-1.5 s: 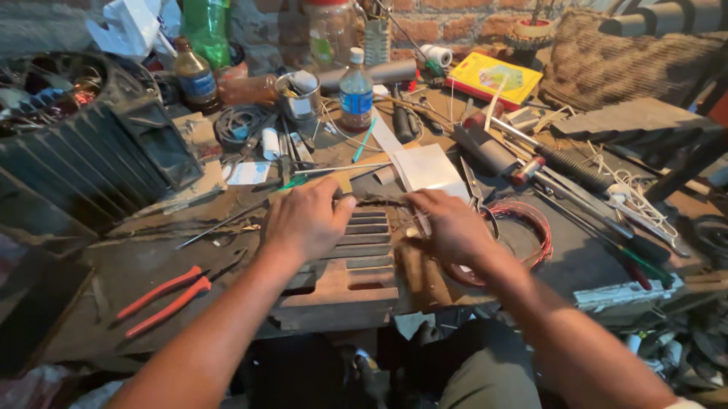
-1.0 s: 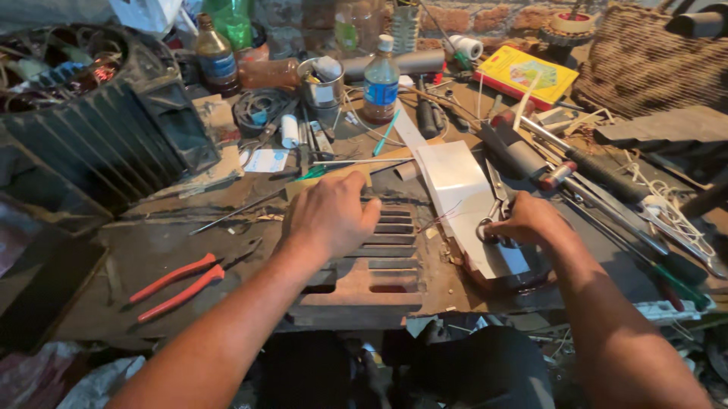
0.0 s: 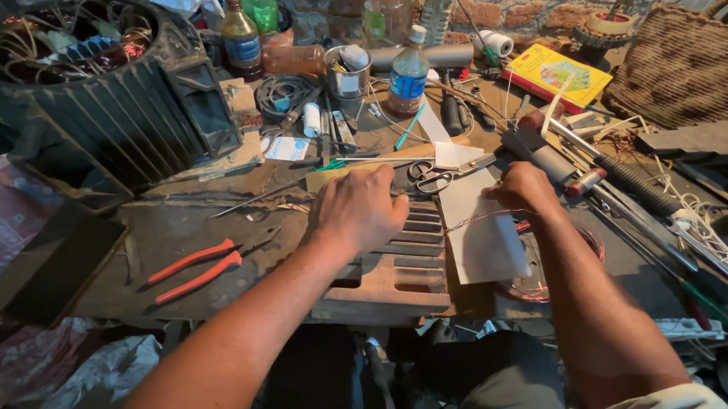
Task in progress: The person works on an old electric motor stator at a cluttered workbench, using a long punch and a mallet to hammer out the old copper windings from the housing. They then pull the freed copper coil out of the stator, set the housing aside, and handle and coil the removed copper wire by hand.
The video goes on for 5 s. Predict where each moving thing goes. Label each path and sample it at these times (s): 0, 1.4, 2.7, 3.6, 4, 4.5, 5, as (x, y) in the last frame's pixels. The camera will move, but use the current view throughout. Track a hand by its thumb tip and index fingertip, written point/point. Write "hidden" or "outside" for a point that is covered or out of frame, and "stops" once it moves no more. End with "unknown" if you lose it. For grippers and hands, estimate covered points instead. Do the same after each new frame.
copper wire coil: (544, 261) (532, 261) outside (629, 403) (602, 369) (577, 358) (560, 345)
wide white paper sheet: (478, 216) (491, 125) stops
left hand: (403, 196)/(384, 186) (398, 196)/(381, 186) (479, 327)/(487, 311) (494, 262)/(508, 256) (486, 264)/(513, 262) (497, 256)/(516, 243) (487, 251)/(506, 241)
right hand: (485, 195)/(509, 191) (537, 234)/(518, 220) (655, 378)/(632, 352) (635, 373)/(633, 353) (592, 338)/(586, 320) (560, 298)/(554, 283) (543, 283)/(540, 272)

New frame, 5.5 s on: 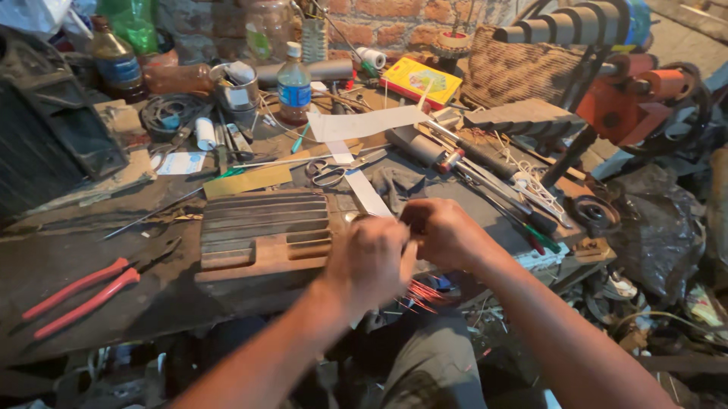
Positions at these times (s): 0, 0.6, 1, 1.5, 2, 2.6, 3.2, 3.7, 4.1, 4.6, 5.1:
copper wire coil: (421, 278) (409, 269) (403, 274) (397, 263) (384, 255) (383, 242) (370, 263) (379, 283) (344, 302) (365, 295) (348, 296)
green-handled screwdriver: (523, 223) (523, 223) (523, 223) (523, 223) (523, 223) (505, 251) (424, 180) stops
left hand: (409, 246)/(400, 246) (431, 273)/(434, 276) (427, 253)/(434, 274) (413, 258)/(423, 261) (388, 253)/(402, 274) (356, 224)/(366, 244) (331, 236)/(344, 256) (343, 232)/(363, 255) (297, 244)/(305, 281) (306, 245)/(318, 271) (281, 243)/(309, 269)
right hand: (407, 238)/(405, 230) (461, 273)/(447, 249) (459, 295)/(453, 279) (472, 256)/(481, 228) (437, 322)/(434, 306) (504, 278)/(520, 262) (426, 245)/(428, 203) (360, 346)/(384, 349) (361, 374)/(369, 354) outside/(356, 345) (375, 339)/(374, 328)

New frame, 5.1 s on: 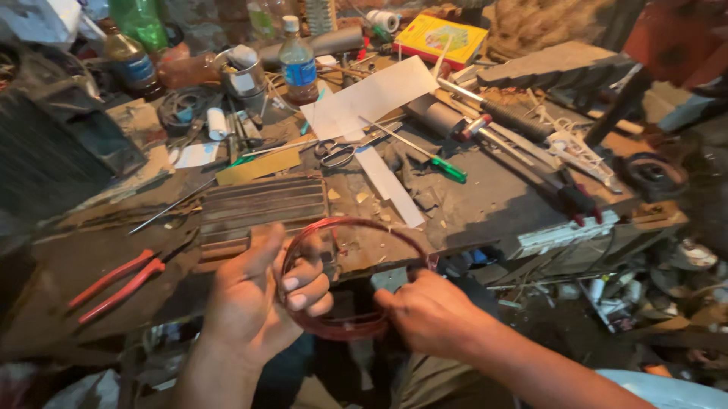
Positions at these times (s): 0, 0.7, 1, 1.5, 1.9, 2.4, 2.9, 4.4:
copper wire coil: (355, 278) (364, 272) (367, 276) (352, 271) (345, 258) (352, 261) (364, 264) (358, 237)
left hand: (275, 229)/(305, 255) (312, 243)/(323, 270) (340, 249)/(355, 271) (346, 294)/(344, 226) (323, 274)/(326, 224) (338, 271)/(349, 240) (331, 219)/(332, 268) (282, 176)/(283, 204)
right hand: (391, 320)/(390, 309) (353, 387)/(371, 267) (347, 320)/(386, 217) (355, 307)/(410, 225) (368, 287)/(387, 252) (372, 289)/(395, 257) (435, 369)/(383, 279) (394, 327)/(397, 323)

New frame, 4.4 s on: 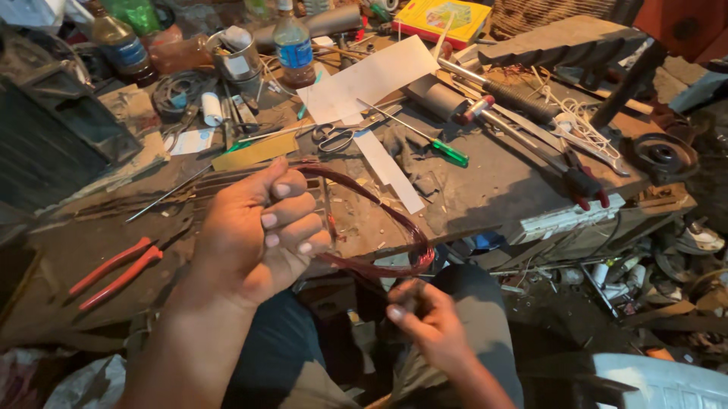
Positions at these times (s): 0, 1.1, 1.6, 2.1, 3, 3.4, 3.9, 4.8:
copper wire coil: (353, 222) (350, 228) (351, 248) (351, 239) (363, 238) (345, 244) (331, 231) (341, 218)
left hand: (274, 159)/(275, 188) (275, 159)/(271, 192) (301, 180)/(296, 217) (279, 171)/(279, 221) (379, 267)/(352, 209) (333, 258)/(330, 206) (313, 223)/(305, 195) (332, 237)/(304, 154)
right hand: (393, 312)/(397, 308) (531, 348)/(526, 354) (373, 371)/(377, 279) (369, 342)/(395, 291) (351, 267)/(368, 193) (352, 278)/(379, 208) (362, 274)/(371, 243) (377, 248)/(380, 229)

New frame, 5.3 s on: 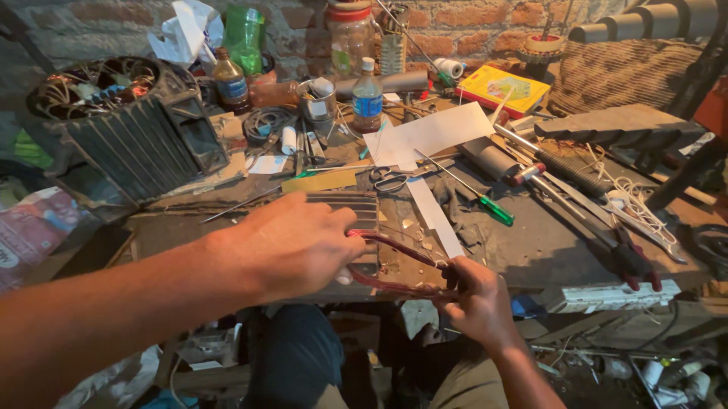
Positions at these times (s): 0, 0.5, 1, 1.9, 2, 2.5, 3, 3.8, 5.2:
finned motor stator housing: (347, 233) (347, 233) (347, 233) (347, 233) (347, 233) (347, 233) (347, 233) (347, 233) (274, 247)
copper wire coil: (398, 265) (418, 264) (420, 276) (455, 253) (460, 242) (466, 237) (462, 229) (461, 236) (438, 201)
left hand: (337, 270)/(338, 257) (376, 276)/(378, 265) (322, 272)/(342, 262) (387, 276)/(381, 256) (398, 263)/(390, 242) (404, 247)/(398, 245) (393, 270)/(386, 213) (331, 292)/(303, 244) (222, 263)/(220, 267)
right hand: (434, 295)/(443, 274) (393, 290)/(387, 282) (451, 321)/(445, 303) (414, 284)/(404, 259) (422, 263)/(413, 241) (422, 248)/(419, 237) (428, 253)/(420, 232) (424, 269)/(423, 244) (431, 214)/(428, 207)

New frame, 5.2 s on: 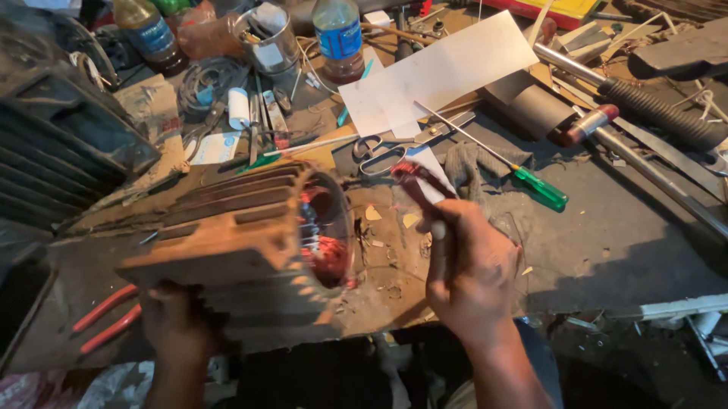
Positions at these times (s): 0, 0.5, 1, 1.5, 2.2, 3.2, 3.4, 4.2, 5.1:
finned motor stator housing: (239, 256) (240, 257) (269, 275) (287, 263) (281, 271) (211, 282) (193, 294) (226, 281) (198, 296)
copper wire coil: (449, 216) (434, 231) (464, 255) (477, 245) (428, 293) (428, 293) (428, 293) (438, 286) (440, 276)
left hand: (172, 289)/(180, 285) (169, 272)/(176, 261) (227, 337)/(219, 311) (245, 321)/(232, 288) (237, 345)/(240, 291) (137, 236)/(180, 237) (118, 234)/(122, 209) (162, 253)/(149, 225) (151, 378)/(70, 309)
right hand: (439, 219)/(433, 209) (409, 250)/(404, 242) (451, 273)/(450, 265) (485, 299)/(459, 278) (293, 356)/(329, 279) (210, 235)/(263, 247) (200, 240)/(255, 255) (408, 245)/(408, 237) (443, 355)/(421, 323)

